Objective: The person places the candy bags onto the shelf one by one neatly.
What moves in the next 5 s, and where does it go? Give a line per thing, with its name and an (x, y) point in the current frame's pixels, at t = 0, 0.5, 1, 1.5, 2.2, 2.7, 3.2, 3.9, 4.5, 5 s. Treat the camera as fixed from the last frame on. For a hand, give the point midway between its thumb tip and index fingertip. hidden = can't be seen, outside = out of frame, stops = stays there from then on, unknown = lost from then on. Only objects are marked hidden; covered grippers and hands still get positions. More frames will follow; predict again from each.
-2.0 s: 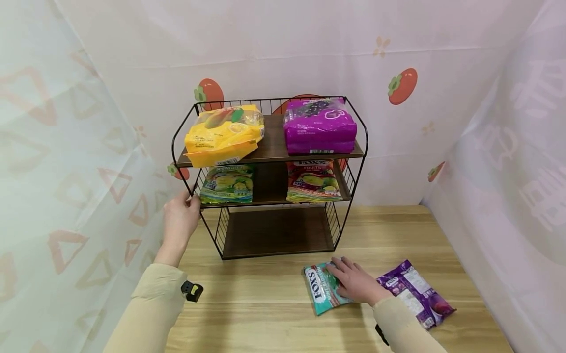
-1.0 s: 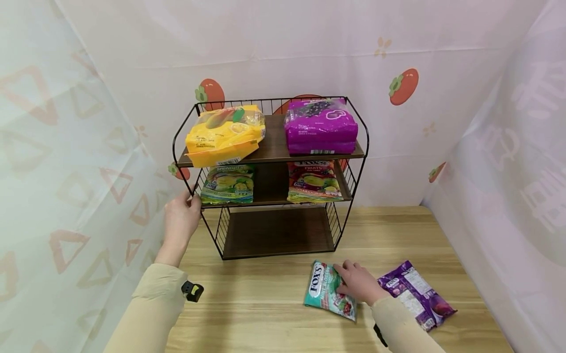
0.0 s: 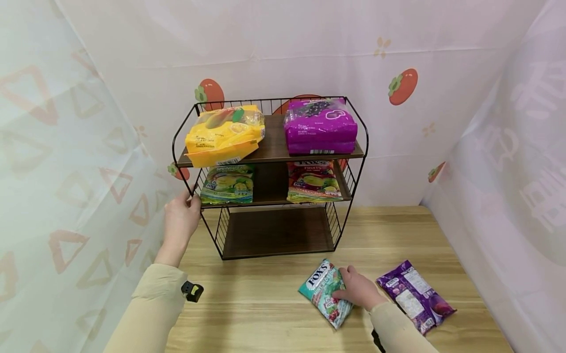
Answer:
teal Fox's candy bag: (328, 293) (328, 293) (325, 293) (324, 292) (320, 291) (315, 285) (310, 279) (305, 271) (303, 268) (302, 265)
right hand: (333, 286) (332, 284) (331, 284) (328, 284) (323, 281) (321, 274) (317, 270) (311, 263) stops

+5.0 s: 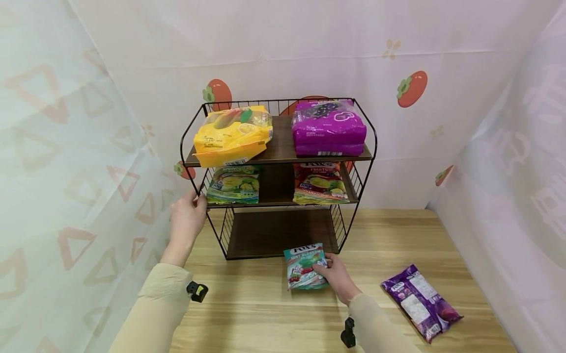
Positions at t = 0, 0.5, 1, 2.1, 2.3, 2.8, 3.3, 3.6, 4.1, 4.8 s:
teal Fox's candy bag: (307, 267) (303, 263) (299, 259) (289, 253) (286, 251) (278, 247) (271, 241) (266, 238) (261, 236) (260, 235)
right hand: (315, 261) (313, 259) (308, 261) (298, 254) (295, 253) (288, 251) (283, 249) (280, 246) (275, 243) (276, 248)

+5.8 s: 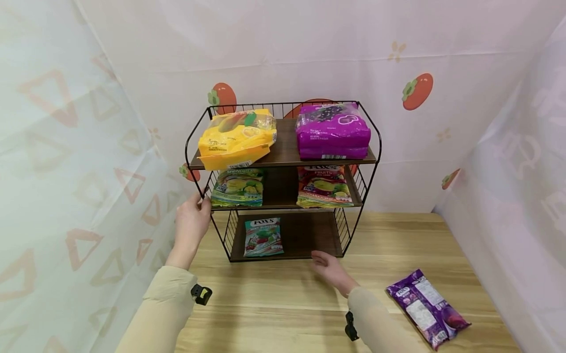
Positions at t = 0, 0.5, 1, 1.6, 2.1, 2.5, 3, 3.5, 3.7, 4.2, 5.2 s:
right hand: (308, 260) (316, 264) (324, 266) (339, 270) (351, 270) (363, 270) (379, 273) (394, 283) (396, 288) (397, 292) (386, 304)

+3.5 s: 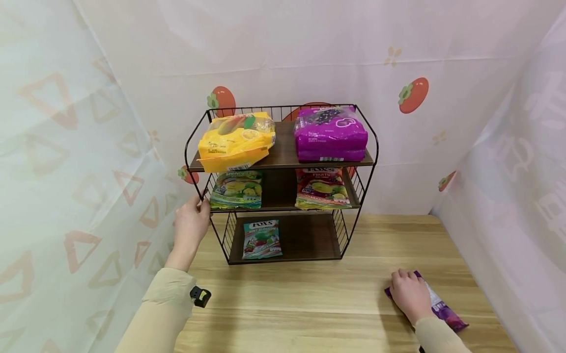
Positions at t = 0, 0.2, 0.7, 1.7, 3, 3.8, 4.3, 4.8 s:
purple Fox's berries candy bag: (429, 306) (429, 306) (428, 307) (419, 305) (400, 303) (390, 300) (359, 289) (373, 309)
right hand: (392, 285) (394, 289) (395, 294) (385, 305) (368, 308) (358, 301) (354, 290) (357, 280)

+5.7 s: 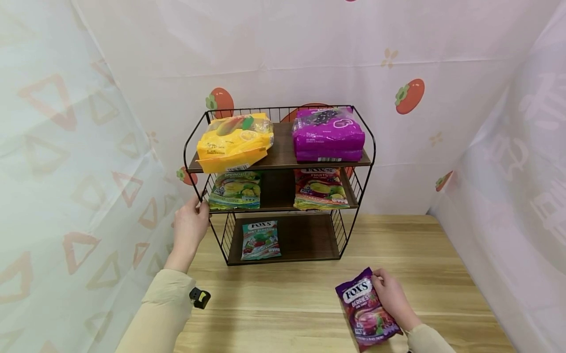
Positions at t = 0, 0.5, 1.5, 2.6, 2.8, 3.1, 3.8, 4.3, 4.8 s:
purple Fox's berries candy bag: (367, 310) (363, 313) (364, 315) (363, 317) (363, 317) (361, 317) (355, 314) (350, 313) (348, 308)
right hand: (369, 278) (372, 285) (374, 300) (370, 313) (369, 313) (368, 313) (362, 308) (357, 307) (354, 301)

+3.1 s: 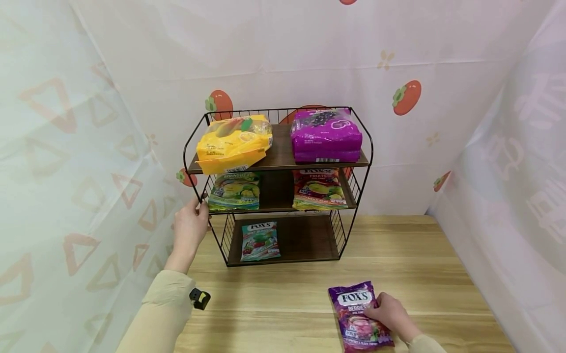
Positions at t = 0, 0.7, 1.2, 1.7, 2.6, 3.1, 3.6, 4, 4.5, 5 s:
purple Fox's berries candy bag: (360, 317) (354, 314) (350, 313) (348, 308) (339, 293) (334, 284) (328, 275) (323, 270) (322, 267) (320, 259)
right hand: (367, 313) (362, 308) (357, 307) (353, 301) (345, 287) (339, 278) (333, 268) (329, 264) (329, 260) (332, 254)

